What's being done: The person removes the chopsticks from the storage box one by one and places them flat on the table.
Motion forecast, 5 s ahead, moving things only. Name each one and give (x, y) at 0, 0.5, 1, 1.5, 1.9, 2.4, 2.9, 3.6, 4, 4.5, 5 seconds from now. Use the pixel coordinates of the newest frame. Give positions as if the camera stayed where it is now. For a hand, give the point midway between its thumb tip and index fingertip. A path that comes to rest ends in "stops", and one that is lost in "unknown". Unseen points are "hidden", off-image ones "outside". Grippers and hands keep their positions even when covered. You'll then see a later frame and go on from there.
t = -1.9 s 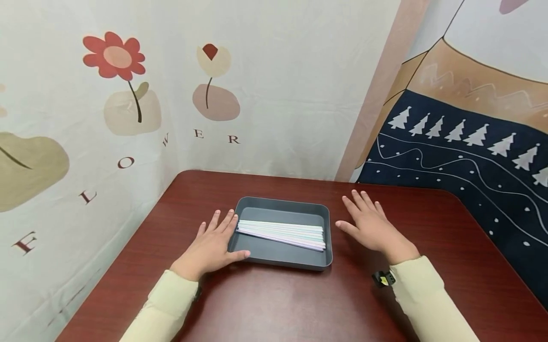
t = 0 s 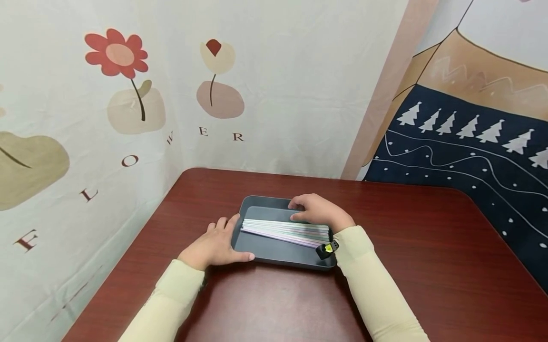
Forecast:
pale green chopstick: (286, 222) (286, 222) (286, 222) (286, 223) (287, 221) (287, 220) (287, 220) (284, 210) (301, 205) (349, 206) (375, 211)
right hand: (282, 215) (278, 218) (274, 220) (274, 222) (276, 221) (275, 221) (275, 222) (274, 211) (292, 206) (340, 207) (366, 212)

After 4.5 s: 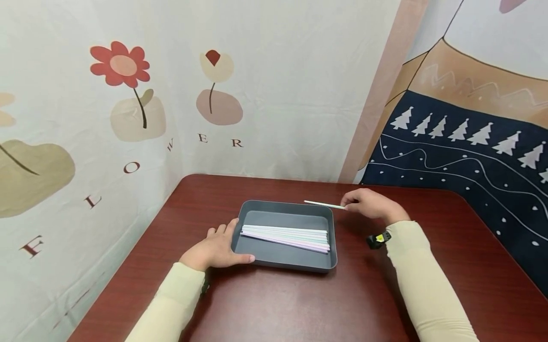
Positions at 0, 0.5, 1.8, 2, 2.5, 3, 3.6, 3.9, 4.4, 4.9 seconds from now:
pale green chopstick: (346, 208) (372, 213) (374, 216) stops
right hand: (338, 209) (363, 215) (365, 216) (365, 218) (352, 207) (305, 208) (276, 224) stops

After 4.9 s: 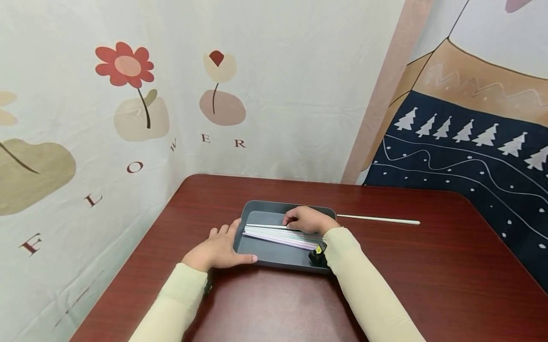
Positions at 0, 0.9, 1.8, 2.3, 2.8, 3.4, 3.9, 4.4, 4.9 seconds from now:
cream chopstick: (288, 227) (288, 227) (288, 220) (290, 220) (312, 217) (349, 217) (369, 219) (381, 224) (381, 224)
right hand: (278, 228) (278, 228) (279, 223) (281, 221) (303, 218) (341, 217) (361, 221) (373, 224) (372, 226)

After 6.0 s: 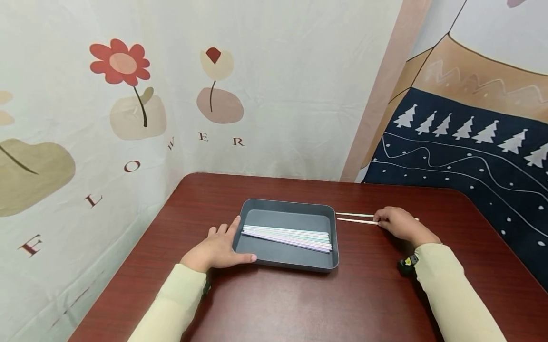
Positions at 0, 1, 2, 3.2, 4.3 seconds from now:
right hand: (371, 224) (344, 210) (286, 212) (278, 231) (279, 228)

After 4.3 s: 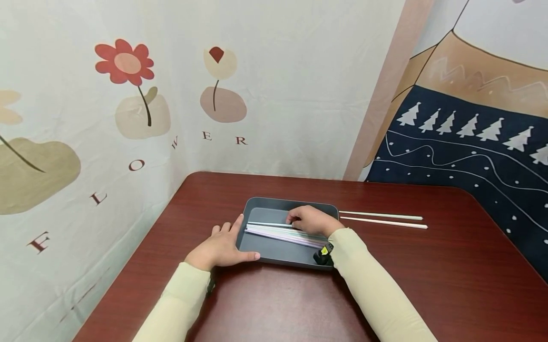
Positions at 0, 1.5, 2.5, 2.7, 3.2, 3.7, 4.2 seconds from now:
light blue chopstick: (290, 225) (294, 215) (359, 216) (374, 219) (392, 227) (389, 228) (387, 229)
right hand: (282, 226) (287, 216) (350, 217) (364, 220) (383, 227) (381, 230) (378, 230)

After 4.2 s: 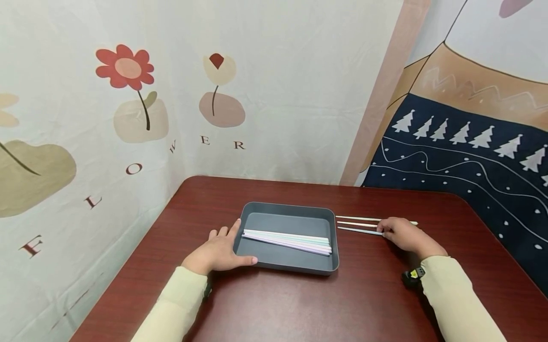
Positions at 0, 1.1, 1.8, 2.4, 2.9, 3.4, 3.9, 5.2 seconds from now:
right hand: (375, 235) (373, 232) (326, 217) (293, 220) (280, 232) (279, 234) (281, 233) (283, 230)

